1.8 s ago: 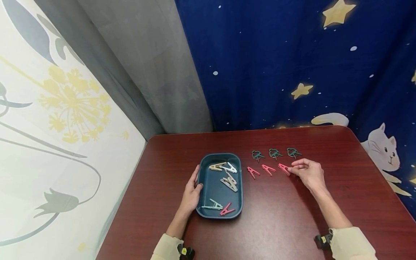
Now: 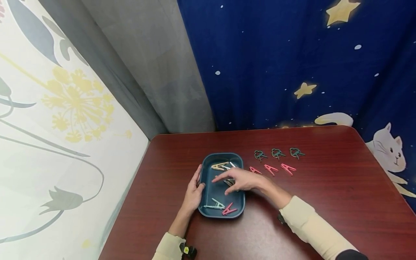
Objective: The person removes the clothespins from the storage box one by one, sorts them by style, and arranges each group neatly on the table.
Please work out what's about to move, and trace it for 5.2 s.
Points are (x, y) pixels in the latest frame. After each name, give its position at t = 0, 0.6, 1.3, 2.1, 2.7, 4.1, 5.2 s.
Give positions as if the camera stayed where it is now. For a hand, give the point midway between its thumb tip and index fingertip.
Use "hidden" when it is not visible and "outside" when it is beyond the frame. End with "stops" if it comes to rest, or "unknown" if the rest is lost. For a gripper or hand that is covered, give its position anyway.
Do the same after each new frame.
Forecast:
pink clothespin: (229, 210) (229, 210) (229, 210) (226, 208) (221, 201) (216, 191) (216, 175)
right hand: (215, 189) (222, 200) (225, 205) (222, 203) (219, 199) (214, 190) (216, 178)

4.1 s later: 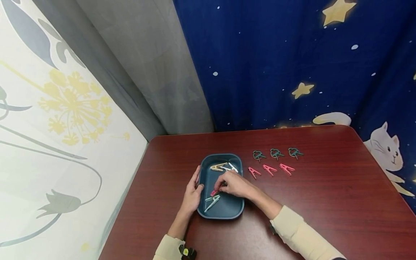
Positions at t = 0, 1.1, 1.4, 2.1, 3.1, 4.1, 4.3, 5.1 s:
pink clothespin: (215, 192) (214, 176) (215, 173) (235, 155) (292, 148) (305, 162) (303, 164) (303, 166)
right hand: (213, 191) (214, 179) (215, 175) (237, 156) (293, 151) (305, 168) (303, 170) (304, 173)

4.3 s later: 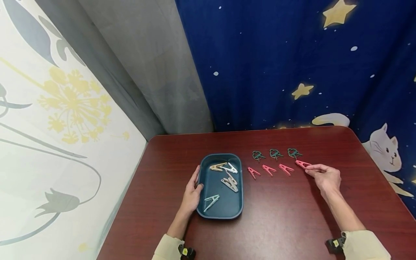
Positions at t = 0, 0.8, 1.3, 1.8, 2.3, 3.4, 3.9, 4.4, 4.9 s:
right hand: (302, 170) (303, 173) (303, 173) (306, 155) (275, 133) (208, 171) (205, 184) (204, 200) (201, 209)

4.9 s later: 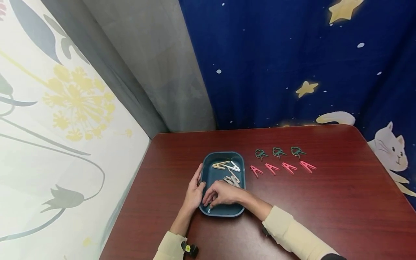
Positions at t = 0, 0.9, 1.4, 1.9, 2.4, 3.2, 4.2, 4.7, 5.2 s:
mint green clothespin: (211, 204) (212, 206) (208, 193) (212, 180) (215, 167) (231, 155) (260, 169) (258, 183) (259, 187)
right hand: (204, 206) (204, 211) (202, 196) (206, 181) (212, 169) (233, 164) (265, 177) (262, 188) (260, 194)

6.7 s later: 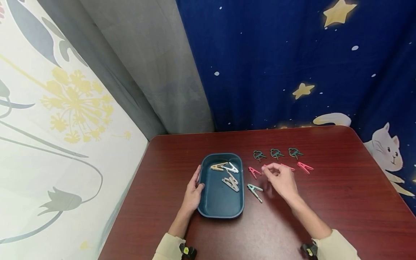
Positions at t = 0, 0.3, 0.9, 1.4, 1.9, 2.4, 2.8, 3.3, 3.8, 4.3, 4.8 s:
white clothespin: (232, 168) (232, 168) (232, 168) (232, 168) (227, 173) (221, 179) (221, 179) (228, 179) stops
light gray clothespin: (231, 185) (231, 185) (231, 185) (231, 185) (231, 185) (229, 192) (231, 195) (235, 196) stops
right hand: (259, 170) (252, 156) (226, 153) (219, 157) (217, 162) (217, 165) (217, 170) (216, 167) stops

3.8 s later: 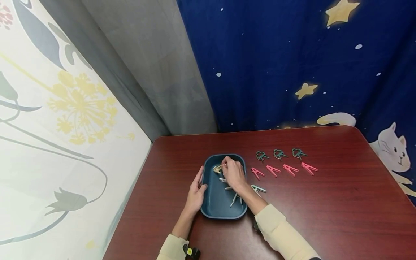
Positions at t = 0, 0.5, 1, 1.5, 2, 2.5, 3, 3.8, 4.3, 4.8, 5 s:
pale yellow clothespin: (218, 169) (218, 166) (218, 166) (212, 164) (226, 155) (257, 153) (279, 163) (281, 186) (276, 191) stops
right hand: (219, 165) (216, 165) (216, 165) (216, 165) (229, 156) (262, 155) (285, 168) (288, 189) (284, 198) (283, 203) (284, 203)

